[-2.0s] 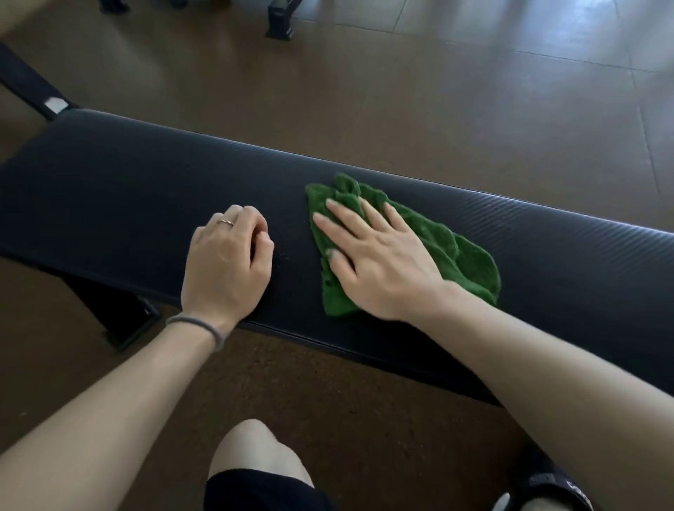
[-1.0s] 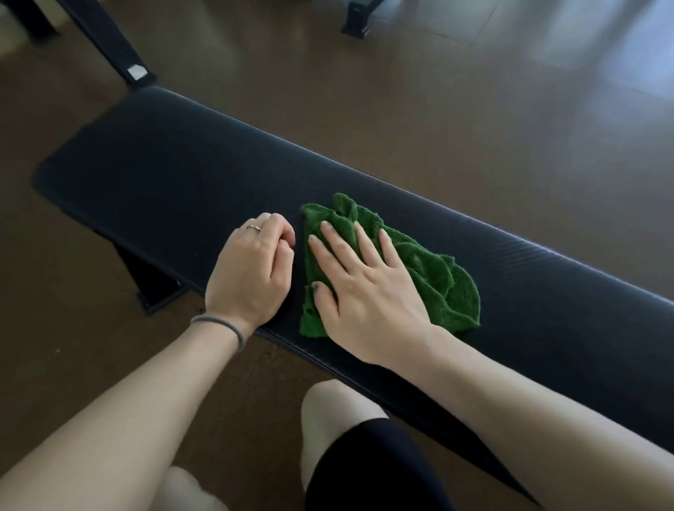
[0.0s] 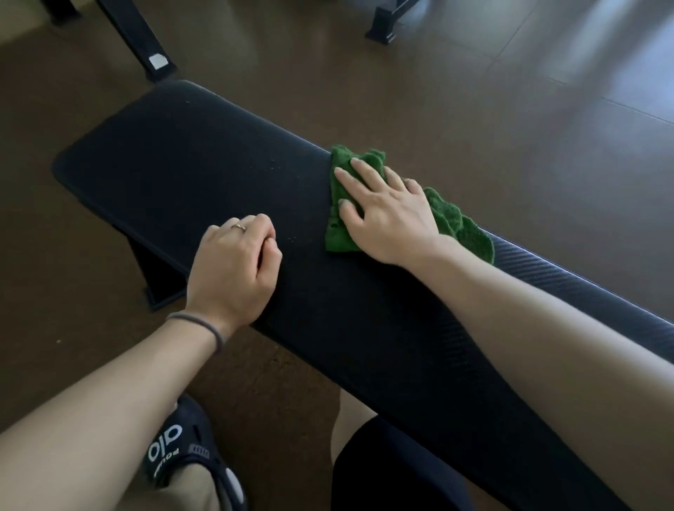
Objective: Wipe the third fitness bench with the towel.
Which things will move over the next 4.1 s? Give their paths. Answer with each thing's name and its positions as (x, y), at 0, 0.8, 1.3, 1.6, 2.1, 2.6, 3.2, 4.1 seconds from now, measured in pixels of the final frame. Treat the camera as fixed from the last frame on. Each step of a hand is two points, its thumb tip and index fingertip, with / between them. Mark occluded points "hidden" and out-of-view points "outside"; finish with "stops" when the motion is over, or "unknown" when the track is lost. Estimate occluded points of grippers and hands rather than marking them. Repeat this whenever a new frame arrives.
green towel: (400, 208) (365, 190) (345, 179) (324, 266) (315, 278) (279, 266) (219, 237) (161, 202)
left hand: (266, 236)/(267, 250) (254, 240)/(263, 248) (199, 208)/(216, 192) (196, 207)/(217, 194) (183, 211)/(197, 196) (121, 205)/(109, 186) (71, 195)/(62, 181) (55, 196)/(70, 179)
right hand: (347, 199)/(345, 167) (320, 185)/(329, 153) (293, 169)/(299, 139) (264, 277)/(250, 234) (262, 314)/(251, 264) (227, 305)/(217, 252) (189, 287)/(161, 241) (124, 236)/(97, 209)

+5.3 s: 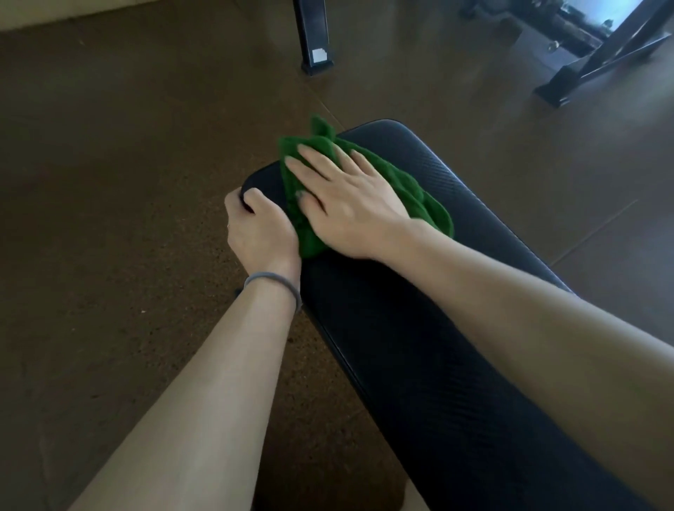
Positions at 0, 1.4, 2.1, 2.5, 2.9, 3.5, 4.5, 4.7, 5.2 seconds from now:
green towel: (360, 192) (455, 297) (492, 246) (511, 269) (386, 238) (461, 208) (335, 252) (348, 266) (317, 194)
left hand: (242, 192)/(243, 183) (244, 195)/(253, 190) (244, 194)/(251, 187) (244, 193)/(248, 185) (245, 194)/(250, 188) (241, 198)/(236, 191) (193, 214)/(238, 210) (198, 217)/(242, 210) (200, 208)/(242, 208)
right hand: (302, 188)/(294, 156) (392, 287)/(414, 241) (491, 231)/(495, 225) (452, 216)/(476, 203) (320, 231)/(330, 192) (447, 191)/(454, 177) (290, 316)/(268, 248) (295, 307)/(268, 250) (240, 186)/(252, 176)

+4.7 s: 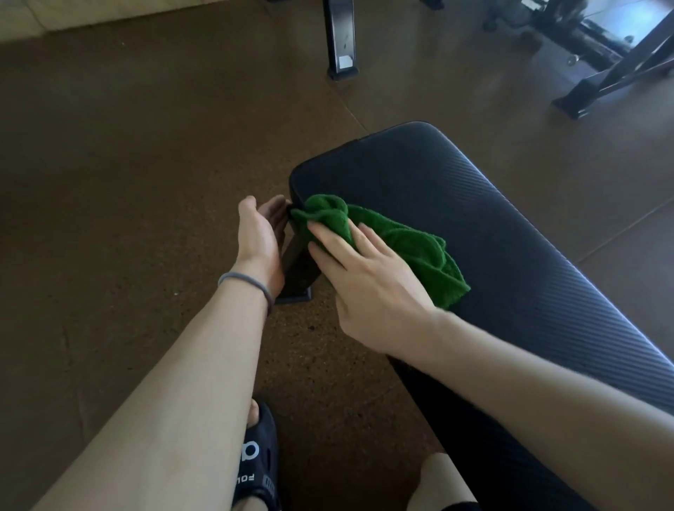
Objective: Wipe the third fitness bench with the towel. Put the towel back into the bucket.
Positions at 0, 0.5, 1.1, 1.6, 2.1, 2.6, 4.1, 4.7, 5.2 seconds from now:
green towel: (384, 249) (355, 185) (294, 257) hidden hidden hidden hidden hidden hidden
left hand: (251, 200)/(285, 198) (254, 192)/(286, 195) (262, 192)/(292, 211) unknown
right hand: (335, 284)/(313, 231) (289, 174)/(297, 167) (277, 165)/(267, 198) unknown

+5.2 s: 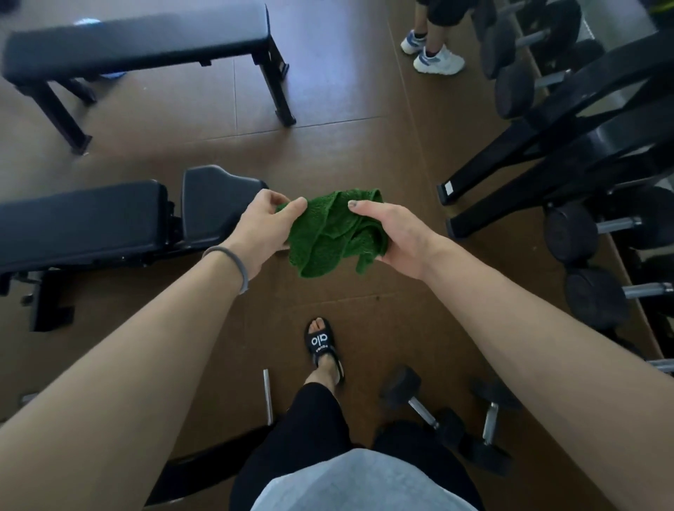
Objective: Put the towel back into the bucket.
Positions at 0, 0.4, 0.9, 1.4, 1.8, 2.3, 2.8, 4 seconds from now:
green towel: (334, 232) (308, 128) (329, 24) outside outside outside outside outside
left hand: (305, 194)/(291, 199) (287, 114)/(274, 99) (307, 10)/(299, 3) outside outside outside outside outside
right hand: (348, 201)/(336, 208) (324, 111)/(321, 115) (338, 7)/(341, 21) outside outside outside outside outside

